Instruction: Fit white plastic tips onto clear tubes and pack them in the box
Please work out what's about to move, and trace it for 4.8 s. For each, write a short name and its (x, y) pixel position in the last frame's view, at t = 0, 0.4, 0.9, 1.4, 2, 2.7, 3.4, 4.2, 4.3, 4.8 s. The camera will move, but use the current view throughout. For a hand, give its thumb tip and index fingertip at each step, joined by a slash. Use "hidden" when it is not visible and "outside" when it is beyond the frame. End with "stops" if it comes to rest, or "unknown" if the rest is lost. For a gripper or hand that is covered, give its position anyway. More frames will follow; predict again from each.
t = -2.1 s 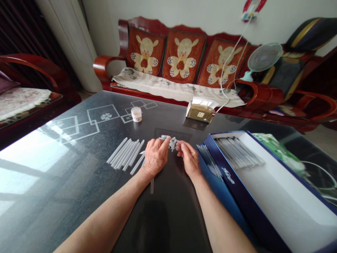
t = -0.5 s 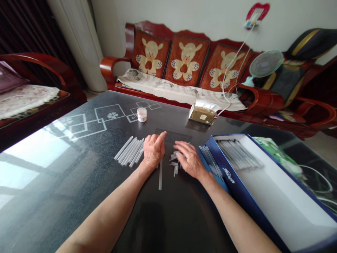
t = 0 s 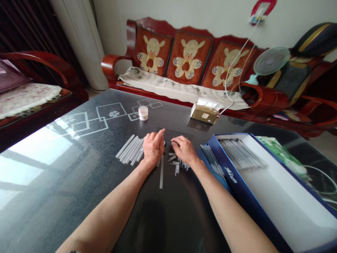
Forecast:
left hand: (161, 136)/(164, 130) (161, 136)/(164, 130) (168, 150)/(170, 145) (176, 165)/(179, 160) (178, 166)/(180, 161) (178, 166)/(179, 162) stops
right hand: (174, 144)/(171, 143) (167, 147)/(166, 146) (182, 154)/(178, 152) (184, 166)/(182, 162) (183, 166)/(181, 163) (182, 164)/(180, 166) (183, 164)/(180, 166) (182, 166)/(180, 167) stops

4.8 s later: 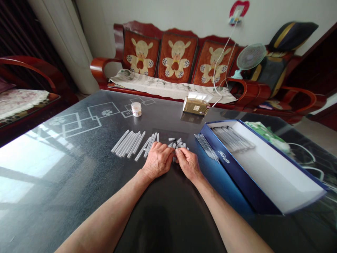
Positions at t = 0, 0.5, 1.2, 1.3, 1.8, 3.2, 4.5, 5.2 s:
left hand: (173, 153)/(174, 151) (173, 153)/(174, 151) (167, 139)/(169, 136) (163, 135)/(164, 131) (159, 134)/(162, 129) (170, 143)/(172, 140) (168, 141)/(170, 139) (168, 142)/(170, 142)
right hand: (177, 150)/(175, 156) (177, 151)/(175, 154) (188, 145)/(184, 144) (192, 141)/(189, 139) (177, 146)/(169, 145) (178, 139)/(177, 135) (178, 141)/(176, 137) (177, 139)/(175, 142)

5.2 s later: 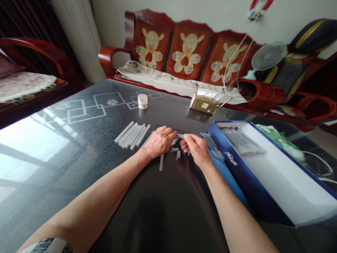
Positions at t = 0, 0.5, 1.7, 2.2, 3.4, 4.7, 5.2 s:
clear plastic tube: (162, 161) (162, 161) (162, 161) (166, 150) hidden (160, 135) (162, 134)
thin pen refill: hidden hidden hidden hidden (207, 137) (197, 138) (196, 135)
left hand: (175, 137)/(176, 137) (176, 140)/(182, 128) (159, 126)/(163, 122) (164, 128)/(168, 124) (177, 140)/(180, 133) (177, 138)/(175, 136) (177, 138)/(175, 135)
right hand: (184, 134)/(181, 138) (190, 140)/(186, 139) (176, 150)/(176, 147) (170, 154)/(167, 150) (213, 141)/(209, 139) (192, 135)/(192, 129) (198, 132)/(192, 134)

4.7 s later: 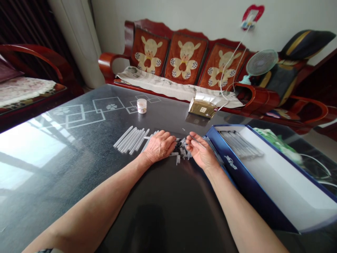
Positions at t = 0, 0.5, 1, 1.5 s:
thin pen refill: (196, 142) (195, 139) (189, 141) hidden
left hand: (176, 142)/(174, 140) (176, 142)/(175, 139) (178, 143)/(177, 141) (174, 141)/(179, 134)
right hand: (192, 139)/(191, 133) (197, 136)/(191, 138) (182, 140)/(179, 136) (195, 132)/(194, 134)

